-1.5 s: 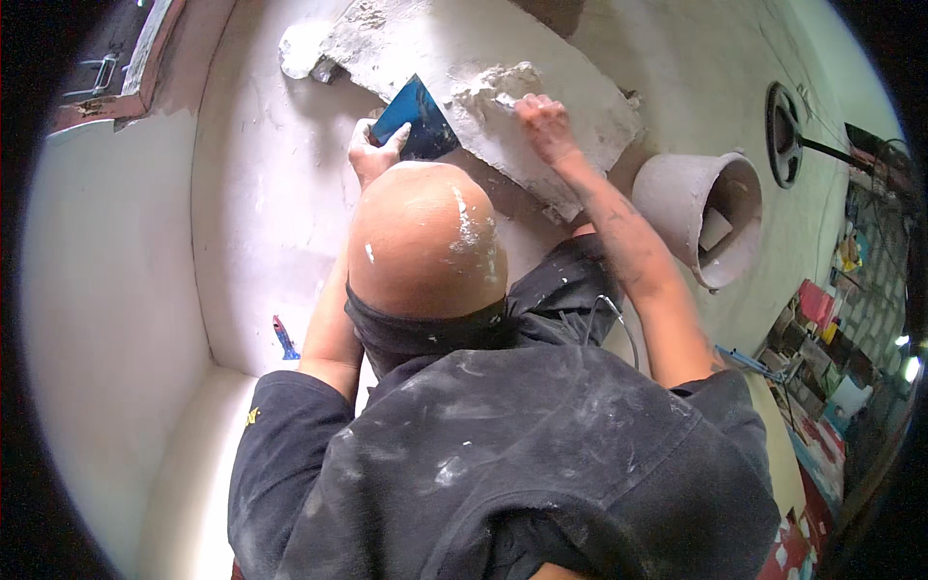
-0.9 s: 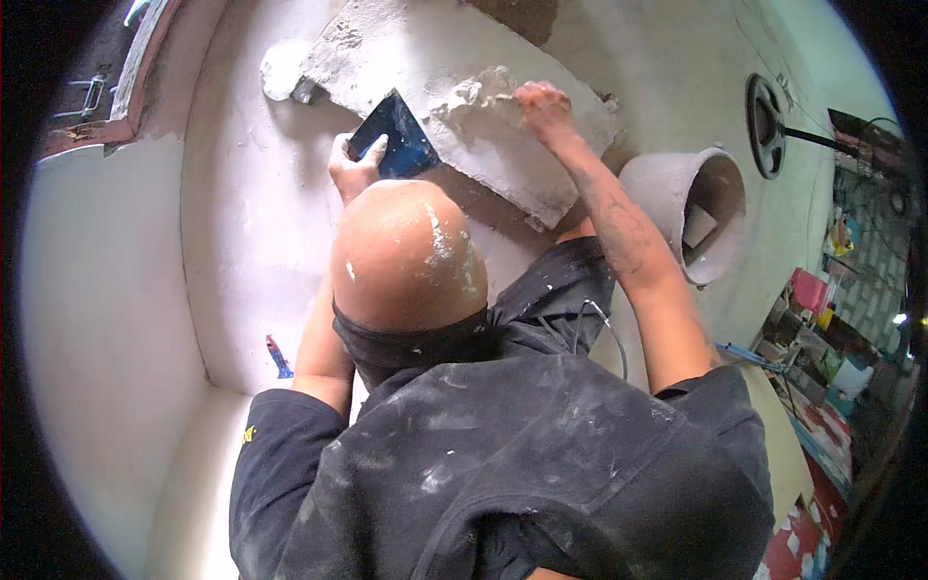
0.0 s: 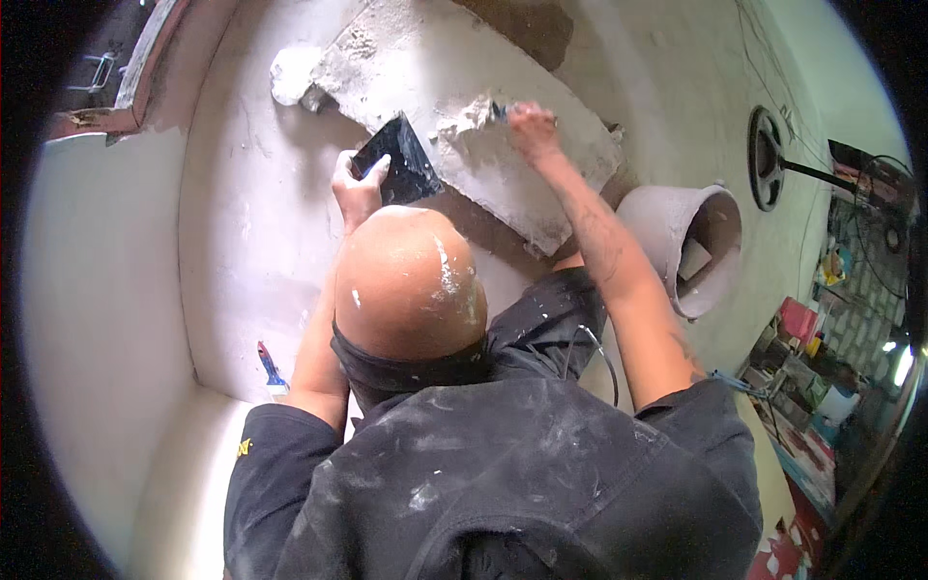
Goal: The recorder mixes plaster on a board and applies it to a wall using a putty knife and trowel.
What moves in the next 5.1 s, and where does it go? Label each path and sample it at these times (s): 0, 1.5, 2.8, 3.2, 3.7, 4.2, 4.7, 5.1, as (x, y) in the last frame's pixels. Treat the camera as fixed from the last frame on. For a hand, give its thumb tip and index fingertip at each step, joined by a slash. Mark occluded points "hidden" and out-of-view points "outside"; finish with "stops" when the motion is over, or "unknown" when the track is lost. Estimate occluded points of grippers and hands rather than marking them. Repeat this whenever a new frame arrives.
blue steel plaster scraper: (399, 159) (386, 171) (413, 131) (466, 122) (471, 107) (456, 81) (374, 168) (378, 172)
plaster-smeared blue scraper: (500, 112) (496, 100) (492, 108) (510, 135) (496, 110) (520, 154) (476, 180) (500, 109)
left hand: (387, 159)/(373, 160) (374, 169)/(363, 167) (400, 118)/(398, 121) (455, 111)/(441, 91) (466, 102)/(458, 88) (453, 75)/(443, 58) (364, 171)/(351, 166) (361, 176)/(347, 172)
right hand: (520, 122)/(517, 124) (517, 104)/(504, 99) (522, 107)/(521, 107) (508, 133)/(520, 143) (504, 128)/(504, 129) (523, 176)/(524, 173) (460, 195)/(461, 195) (514, 119)/(507, 111)

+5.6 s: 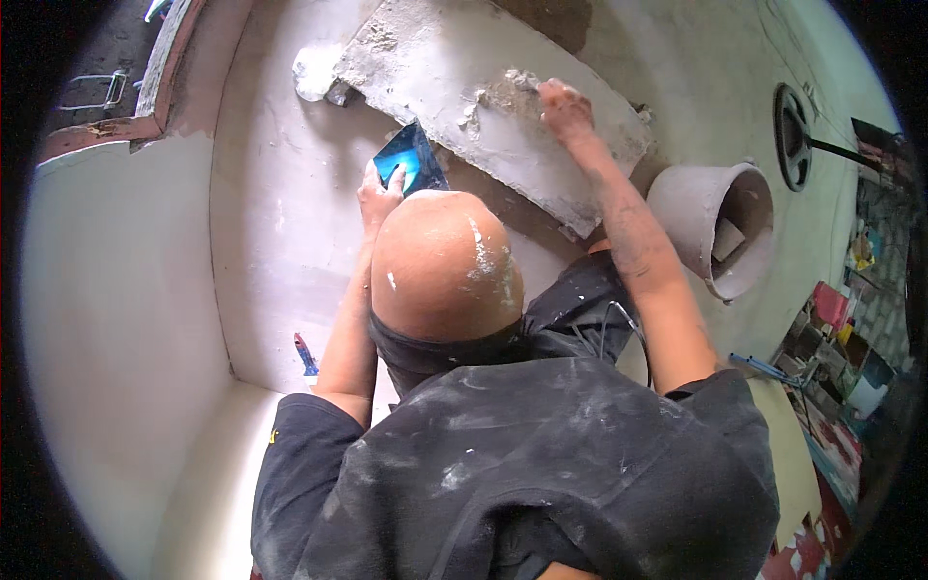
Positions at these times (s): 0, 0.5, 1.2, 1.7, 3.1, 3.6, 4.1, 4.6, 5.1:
blue steel plaster scraper: (410, 159) (413, 157) (419, 159) (403, 166) (389, 179) (470, 110) (517, 99) (500, 94) (521, 96)
plaster-smeared blue scraper: (534, 86) (518, 119) (535, 104) (527, 110) (500, 87) (519, 100) (541, 91) (566, 122) (544, 87)
left hand: (399, 167)/(387, 161) (403, 165)/(391, 160) (415, 171)/(402, 162) (401, 180)/(388, 171) (386, 196)/(377, 189) (468, 100)/(456, 81) (496, 97)/(502, 84) (495, 88)/(484, 73) (514, 85)/(511, 75)
right hand: (550, 109)/(543, 98) (538, 121)/(538, 123) (537, 110)/(533, 109) (535, 116)/(527, 115) (501, 102)/(502, 105) (532, 106)/(532, 105) (536, 115)/(539, 116) (572, 103)/(584, 104) (538, 94)/(547, 78)

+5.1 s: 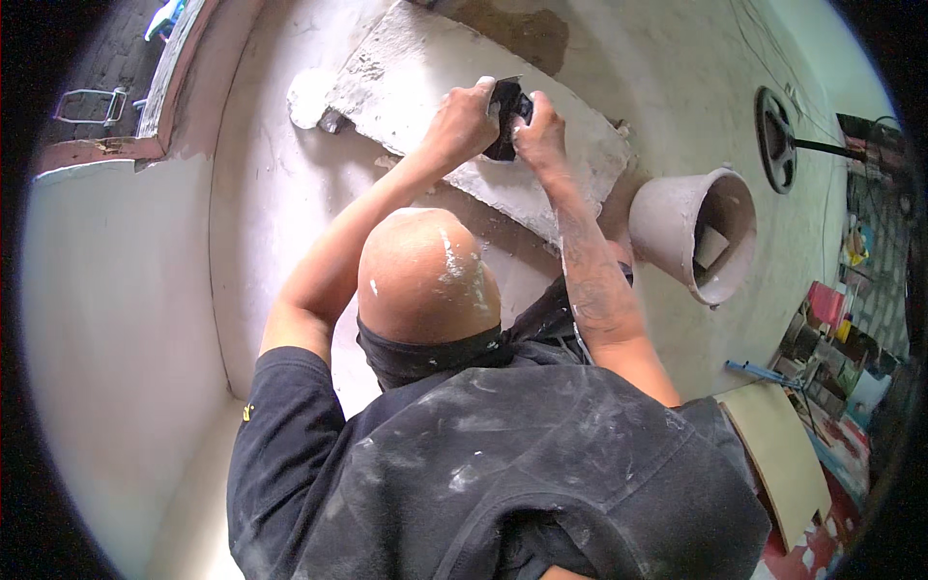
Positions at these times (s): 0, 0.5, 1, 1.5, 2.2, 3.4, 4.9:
blue steel plaster scraper: (502, 119) (476, 110) (477, 132) (452, 125) (499, 157) (504, 124) (519, 131)
plaster-smeared blue scraper: (523, 109) (564, 134) (518, 130) (564, 164) (529, 142) (506, 159) (546, 130)
left hand: (494, 108)/(491, 99) (467, 99)/(459, 86) (473, 119)/(472, 113) (450, 128)/(453, 114) (467, 159)/(480, 149) (486, 133)/(489, 106) (500, 124)/(502, 111)
right hand: (518, 116)/(527, 100) (572, 137)/(586, 131) (532, 143)/(523, 135) (573, 170)/(578, 158) (546, 157)/(534, 148) (514, 140)/(517, 124) (522, 167)/(523, 164)

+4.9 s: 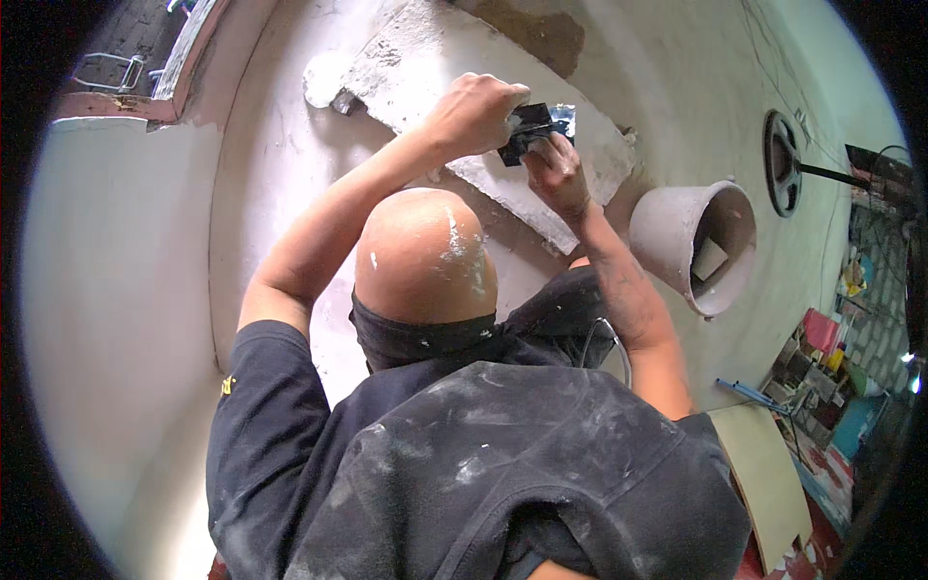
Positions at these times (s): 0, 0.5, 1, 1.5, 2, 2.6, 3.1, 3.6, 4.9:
blue steel plaster scraper: (528, 123) (498, 114) (505, 139) (445, 113) (412, 171) (298, 253) stops
plaster-smeared blue scraper: (554, 126) (560, 161) (541, 158) (503, 190) (510, 120) (530, 117) (521, 149) (522, 132) (533, 133)
left hand: (510, 115)/(513, 103) (467, 109)/(476, 105) (476, 140)/(483, 137) (438, 119)/(424, 106) (395, 181)/(386, 185) (280, 253)/(287, 246) stops
right hand: (528, 161)/(529, 157) (579, 174)/(578, 170) (550, 169)/(541, 153) (499, 209)/(499, 211) (527, 131)/(522, 120) (551, 125)/(546, 114) (529, 152)/(529, 148) (534, 144)/(529, 131) (549, 136)/(542, 130)

